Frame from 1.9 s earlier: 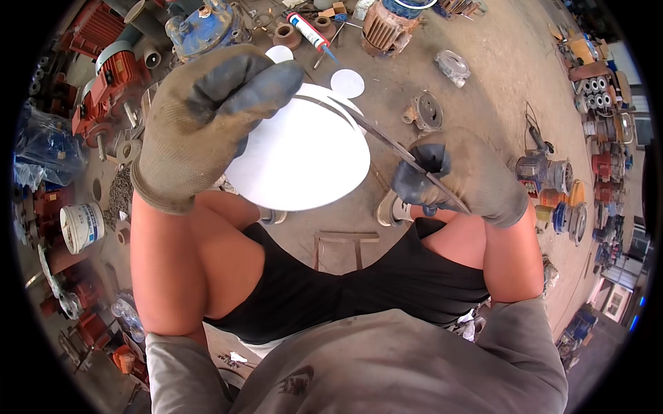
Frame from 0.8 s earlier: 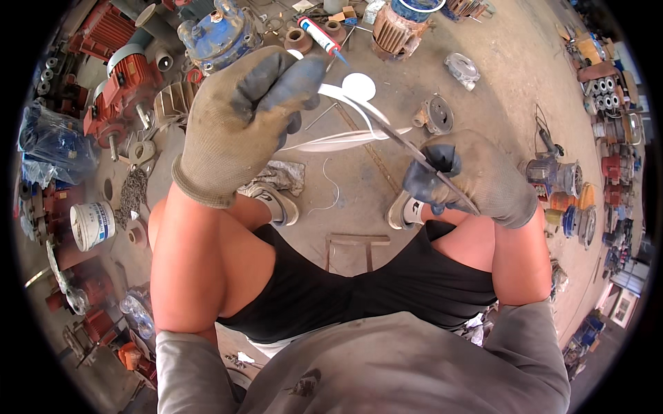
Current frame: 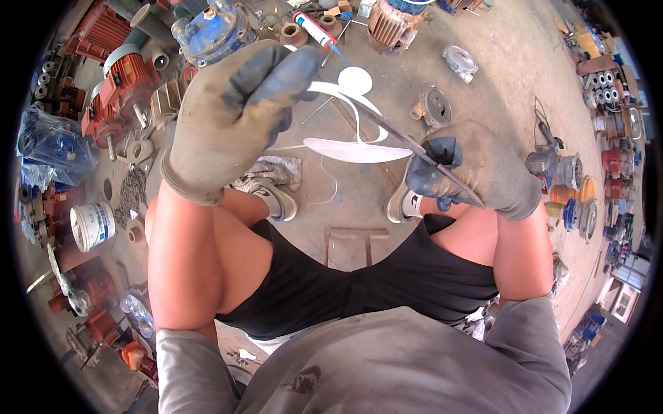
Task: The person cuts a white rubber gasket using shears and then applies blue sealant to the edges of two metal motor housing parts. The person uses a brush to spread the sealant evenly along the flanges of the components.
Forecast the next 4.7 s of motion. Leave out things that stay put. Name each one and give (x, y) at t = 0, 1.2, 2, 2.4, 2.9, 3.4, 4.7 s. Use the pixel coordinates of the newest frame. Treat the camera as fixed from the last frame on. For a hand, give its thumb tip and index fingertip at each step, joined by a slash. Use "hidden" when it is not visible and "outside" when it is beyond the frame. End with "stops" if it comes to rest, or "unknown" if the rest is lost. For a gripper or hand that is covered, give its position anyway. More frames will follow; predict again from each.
white rubber gasket ring: (329, 114) (316, 132) (314, 63) (347, 48) (368, 50) (361, 50) (305, 89)
metal shears: (416, 148) (405, 159) (448, 48) (465, 42) (485, 51) (497, 50) (423, 60)
white rubber disc: (357, 151) (326, 184) hidden hidden hidden hidden hidden
left hand: (302, 80)/(303, 73) (310, 96)/(299, 94) (239, 37)/(254, 44) (244, 20)/(289, 29) (247, 35)/(297, 45) (270, 54)/(286, 48) (288, 14)/(331, 12)
right hand: (419, 199)/(425, 174) (412, 194)/(427, 188) (402, 81)/(402, 61) (428, 56)/(417, 47) (450, 60)/(441, 51) (446, 73)/(445, 53) (373, 111)/(373, 76)

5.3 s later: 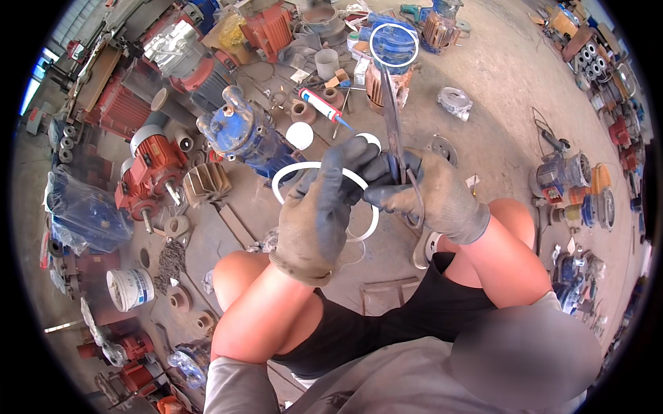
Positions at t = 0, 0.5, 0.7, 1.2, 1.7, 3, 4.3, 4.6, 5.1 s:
white rubber gasket ring: (325, 202) (276, 183) (284, 186) (288, 189) (277, 189) (282, 190) (280, 194) (282, 195) (272, 199)
metal shears: (397, 150) (361, 213) (360, 218) (360, 211) (361, 214) stops
left hand: (328, 154)/(360, 142) (255, 138)/(288, 116) (260, 140)/(297, 119) (264, 147)/(305, 126) (264, 145)/(307, 134) (259, 153)/(297, 132) (272, 147)/(309, 137) (277, 146)/(313, 139) (247, 147)/(282, 129)
right hand: (374, 199)/(371, 179) (357, 256)/(358, 247) (354, 251)/(356, 241) (344, 234)/(358, 244) (347, 242)/(368, 248) (351, 240)/(378, 241) (352, 240)/(374, 232) (349, 236)/(376, 237) (359, 240)/(368, 235)

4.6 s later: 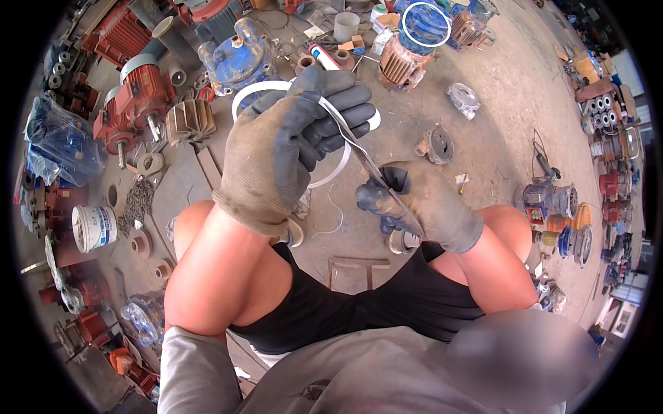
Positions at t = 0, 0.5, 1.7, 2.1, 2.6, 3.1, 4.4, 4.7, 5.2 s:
white rubber gasket ring: (292, 132) (277, 135) (319, 138) (335, 154) (292, 124) (295, 126) (276, 125) (291, 128) (281, 121)
metal shears: (379, 178) (377, 177) (424, 128) (427, 127) (374, 187) (370, 175) stops
left hand: (306, 71)/(343, 80) (267, 65)/(308, 60) (349, 96)/(370, 88) (360, 104)/(384, 108) (277, 62)/(320, 49) (266, 62)/(314, 53) (292, 66)/(333, 72) (280, 67)/(328, 69) (287, 61)/(333, 75)
right hand: (357, 198)/(380, 207) (366, 205)/(372, 202) (379, 166)/(384, 144) (395, 166)/(392, 144) (360, 221)/(355, 220) (349, 197)/(357, 207) (356, 208)/(376, 216) (357, 197)/(368, 213) (357, 207)/(380, 216)

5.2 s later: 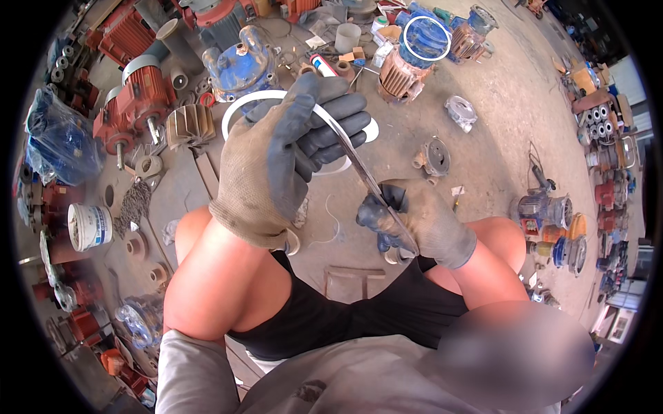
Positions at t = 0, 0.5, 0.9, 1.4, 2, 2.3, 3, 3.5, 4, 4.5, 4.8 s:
white rubber gasket ring: (288, 131) (292, 131) (293, 134) (283, 139) (292, 140) (291, 133) (289, 138) (291, 137) (295, 139) (284, 139) (254, 124)
metal shears: (373, 188) (375, 187) (377, 185) (377, 187) (374, 186) (376, 187) (376, 185) (378, 185) (380, 189) (377, 196) (396, 177)
left hand: (297, 74)/(339, 89) (304, 83)/(342, 95) (311, 91)/(345, 98) (313, 94)/(341, 97) (303, 88)/(341, 88) (282, 84)/(326, 75) (302, 88)/(339, 91) (311, 90)/(343, 100) (299, 91)/(338, 81) (292, 84)/(332, 78) (247, 74)/(268, 56)
right hand: (359, 217)/(380, 226) (356, 209)/(374, 221) (360, 215)/(371, 214) (361, 214)/(376, 218) (361, 217)/(372, 213) (363, 216)/(372, 217) (367, 217)/(373, 215) (365, 215)/(374, 216) (365, 216)/(377, 217) (362, 225)/(378, 222) (376, 215)/(376, 197)

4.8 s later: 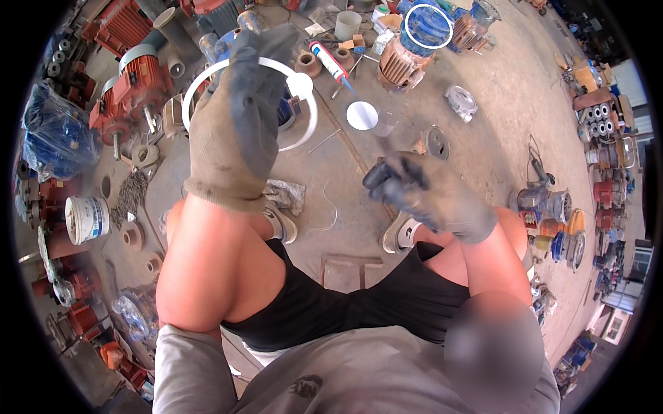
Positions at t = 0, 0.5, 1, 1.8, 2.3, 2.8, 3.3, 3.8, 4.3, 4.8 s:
white rubber gasket ring: (250, 106) (195, 90) (221, 66) (276, 112) (264, 102) (284, 84) (244, 65) (287, 82) (219, 91) (158, 93)
metal shears: (396, 162) (406, 231) (401, 235) (394, 235) (386, 225) (282, 194) (191, 164) stops
dirty gray rag: (282, 196) (282, 196) (282, 196) (282, 196) (282, 196) (282, 196) (180, 198) (141, 188) (119, 180) (138, 79)
left hand: (243, 53)/(265, 37) (174, 41)/(210, 24) (202, 13)/(249, 4) (298, 44)/(324, 89) (286, 42)/(315, 78) (316, 71)/(317, 70) (265, 56)/(274, 60) (305, 85)/(311, 77) (229, 44)/(233, 34) (156, 32)/(157, 32)
right hand: (376, 200)/(375, 183) (417, 211)/(404, 219) (402, 227)/(401, 241) (393, 224)/(394, 240) (378, 227)/(383, 234) (269, 190)/(273, 184) (244, 206)/(245, 174) (208, 183)/(211, 182) (166, 155)/(162, 143) (161, 107)/(159, 95)

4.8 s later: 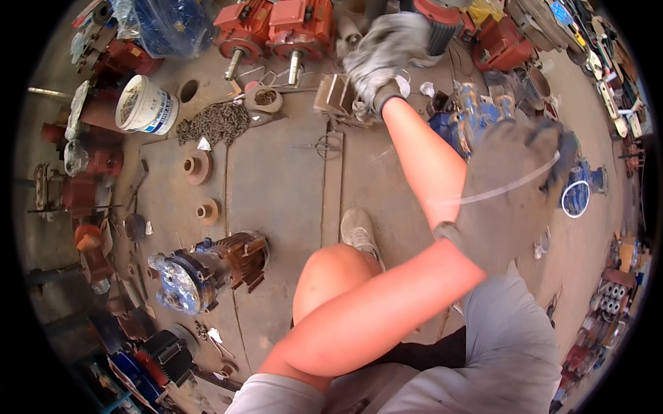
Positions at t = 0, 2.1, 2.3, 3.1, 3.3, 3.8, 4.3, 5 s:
white rubber gasket ring: (497, 188) hidden hidden (380, 242) (396, 244) (467, 240) (489, 224) (470, 214)
white rubber disc: hidden (317, 314) (330, 307) (335, 294) (375, 300) (479, 212) (478, 223) hidden
dirty gray rag: (385, 52) (348, 115) stops
right hand: (361, 91)/(366, 75) (331, 321)/(328, 313) (341, 315)/(340, 307) (353, 294)/(352, 289) (387, 291)/(384, 283) (489, 205)/(491, 193) (489, 222)/(490, 217) (533, 223)/(537, 218)

